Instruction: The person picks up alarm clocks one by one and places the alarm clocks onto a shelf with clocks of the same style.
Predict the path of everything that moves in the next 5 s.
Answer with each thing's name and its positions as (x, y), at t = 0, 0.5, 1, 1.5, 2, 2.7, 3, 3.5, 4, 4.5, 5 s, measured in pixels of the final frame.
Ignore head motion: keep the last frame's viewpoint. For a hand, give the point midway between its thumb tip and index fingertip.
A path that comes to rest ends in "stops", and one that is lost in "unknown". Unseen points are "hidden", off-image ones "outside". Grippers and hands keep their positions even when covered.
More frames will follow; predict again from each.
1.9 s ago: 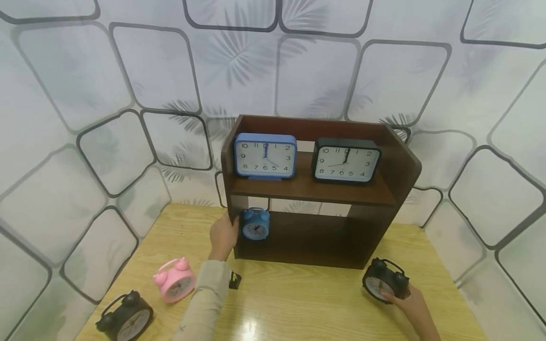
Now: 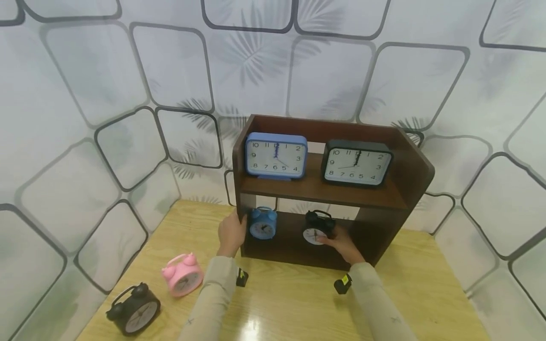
small black twin-bell alarm clock: (318, 229) (307, 224) (300, 224) (294, 225) (291, 228) stops
right hand: (317, 230) (307, 225) (300, 225) (294, 224) (291, 227) (290, 228) (290, 228) (290, 227) (288, 226) (291, 226) (302, 227)

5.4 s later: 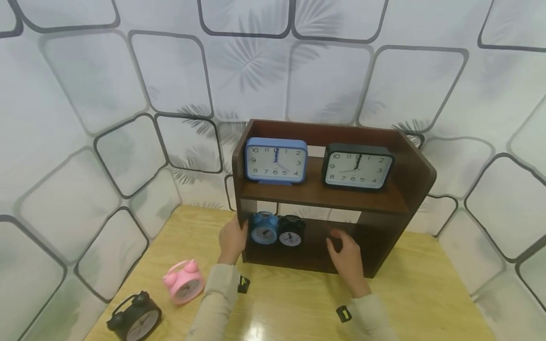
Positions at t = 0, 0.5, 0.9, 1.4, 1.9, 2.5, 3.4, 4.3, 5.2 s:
left hand: (245, 219) (244, 220) (245, 219) (241, 225) (239, 246) (226, 258) (192, 261) (190, 267) (191, 266)
right hand: (329, 235) (392, 244) (386, 240) stops

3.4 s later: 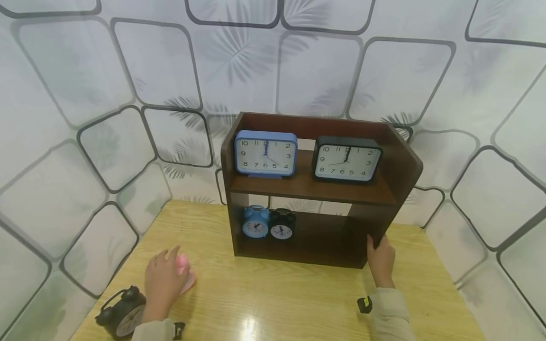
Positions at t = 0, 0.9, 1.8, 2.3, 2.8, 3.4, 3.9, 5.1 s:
left hand: (182, 256) (180, 261) (181, 261) (179, 261) (177, 261) (175, 264) (177, 266) (179, 273)

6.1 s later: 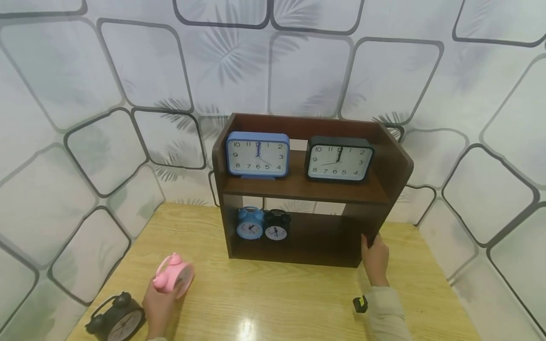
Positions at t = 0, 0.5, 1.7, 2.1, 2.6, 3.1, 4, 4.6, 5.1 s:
pink twin-bell alarm clock: (174, 276) (181, 274) (221, 272) (248, 267) (275, 252) (293, 245) (301, 243) stops
left hand: (173, 278) (179, 276) (221, 273) (247, 266) (273, 253) (291, 245) (300, 242) (299, 238) (305, 233)

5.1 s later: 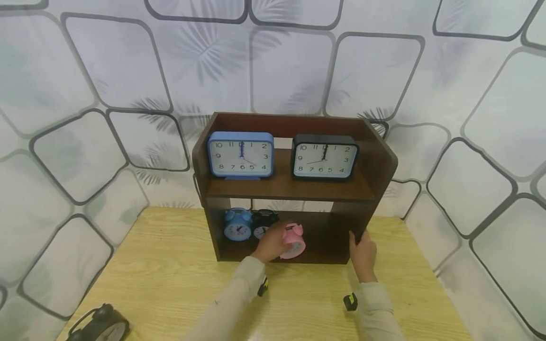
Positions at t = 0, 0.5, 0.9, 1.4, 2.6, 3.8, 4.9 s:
pink twin-bell alarm clock: (291, 242) (291, 241) (293, 236) (297, 233) (295, 225) stops
left hand: (293, 232) (294, 233) (296, 228) (300, 226) (296, 216) (274, 221) (287, 220)

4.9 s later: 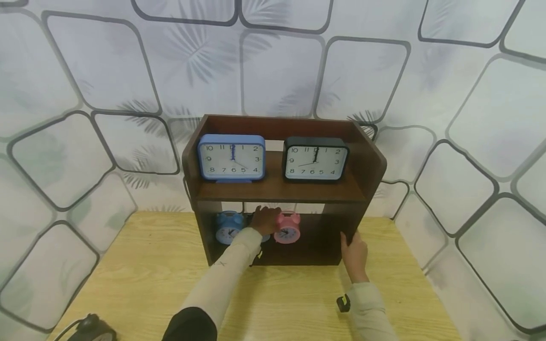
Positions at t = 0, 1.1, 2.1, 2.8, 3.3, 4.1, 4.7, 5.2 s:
large black twin-bell alarm clock: (90, 333) (90, 333) (90, 333) (90, 333) (90, 335) (89, 339) (101, 332) (123, 315)
left hand: (279, 222) (276, 226) (208, 251) (138, 282) (121, 300) (102, 319) (114, 313) (138, 296)

